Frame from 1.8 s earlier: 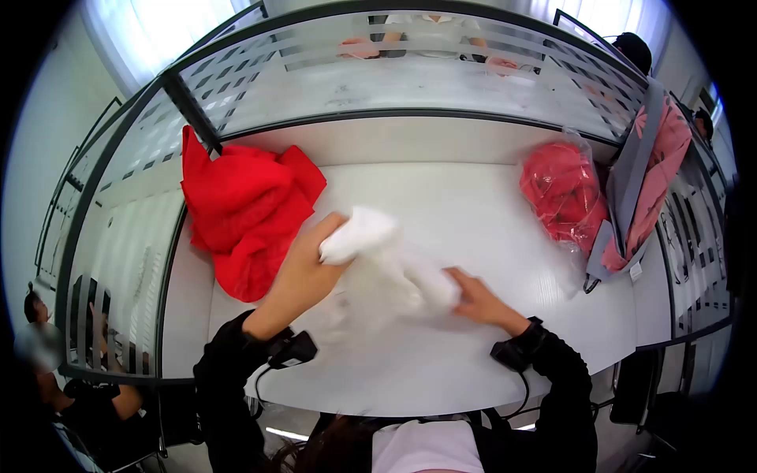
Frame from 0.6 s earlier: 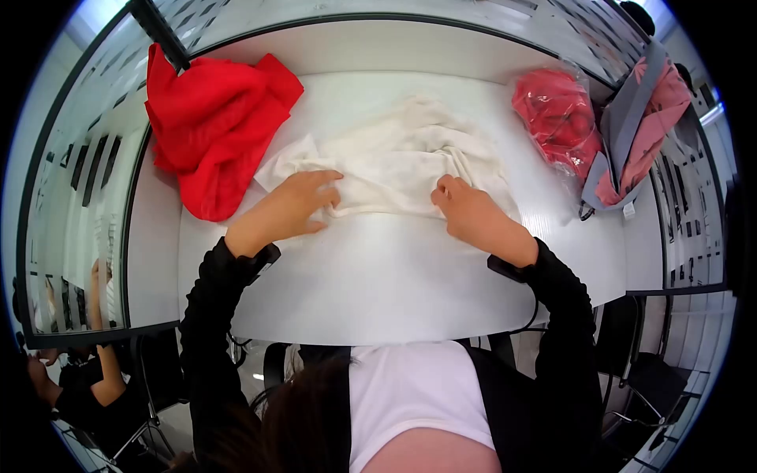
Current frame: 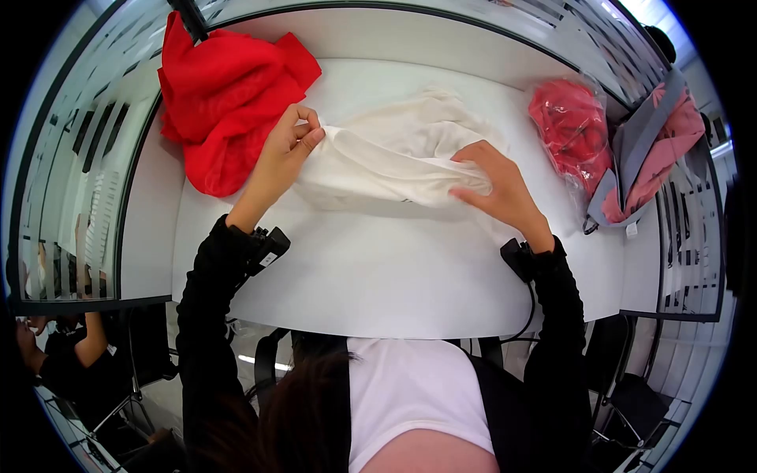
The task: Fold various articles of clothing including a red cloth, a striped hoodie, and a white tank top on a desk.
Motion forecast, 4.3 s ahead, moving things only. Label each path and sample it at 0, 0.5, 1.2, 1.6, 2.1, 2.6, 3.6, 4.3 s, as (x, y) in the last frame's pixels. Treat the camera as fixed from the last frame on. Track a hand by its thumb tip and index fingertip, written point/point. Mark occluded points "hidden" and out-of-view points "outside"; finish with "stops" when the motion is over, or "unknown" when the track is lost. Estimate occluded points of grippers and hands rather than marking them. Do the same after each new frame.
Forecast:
white tank top with black lettering: (396, 154) (418, 162) (446, 216) (382, 234) (377, 239) (386, 236) (395, 218) (395, 228)
left hand: (323, 130)/(313, 129) (309, 148)/(297, 140) outside (296, 227)/(314, 184) (306, 269)/(330, 223) (300, 307)/(312, 265) (303, 271)/(301, 266) (319, 287)/(324, 256)
right hand: (466, 179)/(458, 157) (509, 158)/(505, 139) (559, 16)/(574, 7) (476, 226)/(474, 216) (467, 246)/(463, 238) (473, 296)/(476, 263) (494, 278)/(494, 270) (494, 281)/(495, 261)

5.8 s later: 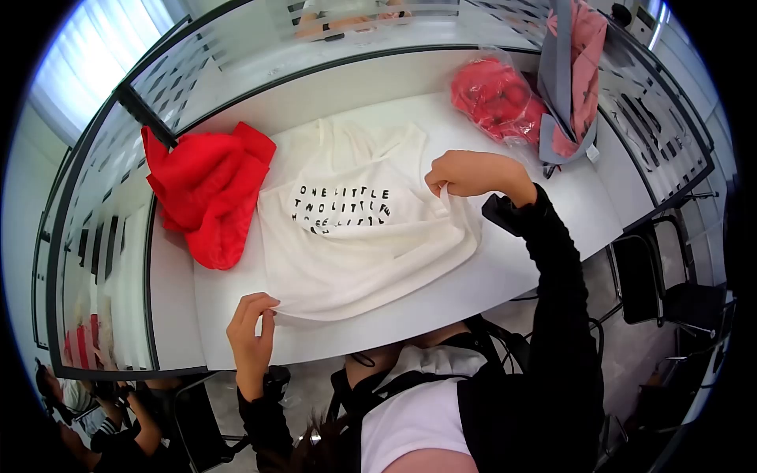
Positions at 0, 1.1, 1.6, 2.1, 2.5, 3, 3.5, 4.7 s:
white tank top with black lettering: (355, 231) (356, 231) (348, 230) (373, 242) (367, 237) (394, 253) (344, 29) (398, 233)
left hand: (267, 312)/(272, 303) (301, 305)/(299, 294) (287, 306)/(281, 290) (267, 318)/(265, 306) (204, 305)/(197, 297) (166, 297)/(161, 288) unknown
right hand: (454, 186)/(444, 194) (511, 294)/(506, 281) (440, 286)/(431, 286) (542, 310)/(540, 299) (541, 223)/(537, 213) (610, 144)/(605, 134) unknown

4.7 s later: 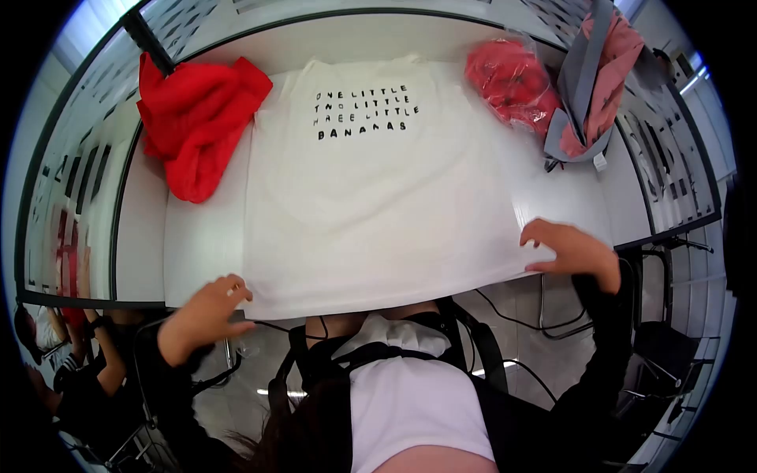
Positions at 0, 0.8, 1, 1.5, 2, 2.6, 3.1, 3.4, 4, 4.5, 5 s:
white tank top with black lettering: (378, 189) (367, 183) (367, 182) (369, 172) (366, 156) (365, 167) (366, 164) (366, 159) (365, 156) (363, 147) (362, 141)
left hand: (246, 320)/(245, 298) (309, 68)/(295, 64) (317, 74)/(305, 74) (305, 61)/(309, 64) (292, 35)/(304, 25) (283, 44)/(292, 38) (286, 48)/(291, 42) (296, 51)/(296, 44) (294, 66)/(297, 54) (293, 49)/(284, 46) (283, 30)/(279, 34)
right hand: (532, 261)/(528, 241) (408, 56)/(416, 54) (408, 53)/(410, 51) (411, 35)/(406, 32) (412, 47)/(404, 37) (413, 63)/(404, 55) (410, 53)/(408, 46) (409, 40)/(411, 33) (402, 31)/(407, 26) (401, 30)/(409, 25) (403, 18)/(409, 19)

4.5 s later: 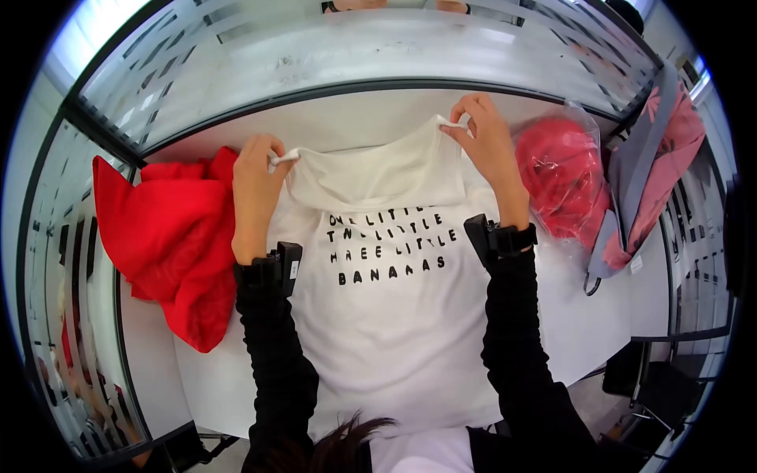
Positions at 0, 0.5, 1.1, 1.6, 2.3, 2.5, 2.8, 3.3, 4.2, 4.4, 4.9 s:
white tank top with black lettering: (393, 290) (393, 292) (397, 300) (411, 355) (407, 357) (399, 346) (407, 363) (403, 337) (399, 325) (400, 321) (397, 330)
left hand: (292, 157)/(277, 155) (272, 137)/(267, 141) (257, 92)/(254, 91) (237, 278)/(224, 257) (327, 444)/(331, 445) (338, 443)/(347, 439) (287, 389)/(294, 379) (265, 285)/(277, 276) (241, 291)/(245, 289) (275, 383)/(277, 374) (282, 364)/(289, 353)
right hand: (446, 128)/(458, 120) (453, 113)/(460, 112) (461, 57)/(471, 54) (541, 208)/(551, 191) (506, 410)/(501, 409) (494, 417)/(490, 413) (523, 357)/(522, 349) (511, 246)/(504, 234) (546, 214)/(540, 215) (530, 256)/(523, 257) (464, 305)/(475, 274)

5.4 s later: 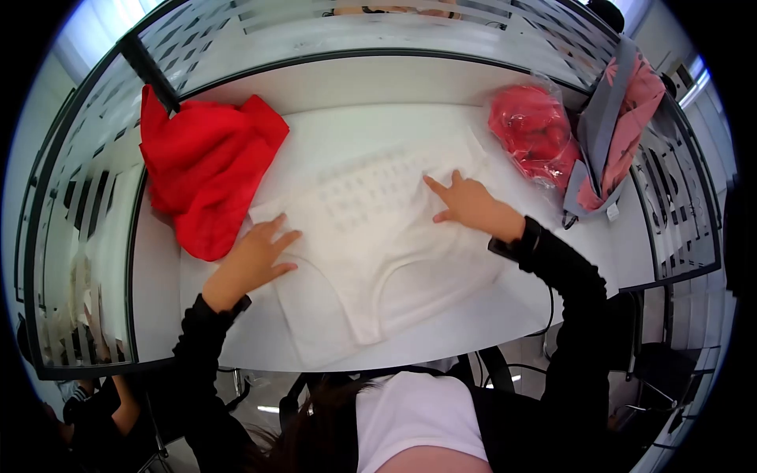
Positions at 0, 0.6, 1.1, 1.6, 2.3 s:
white tank top with black lettering: (378, 242) (382, 230) (388, 245) (389, 262) (384, 225)
left hand: (290, 267)/(298, 235) (324, 374)/(340, 335) (324, 361)/(331, 353) (314, 383)/(321, 373) (300, 180)/(308, 170)
right hand: (435, 220)/(423, 176) (440, 260)/(418, 222) (486, 343)/(459, 323) (501, 338)/(473, 337) (446, 156)/(443, 159)

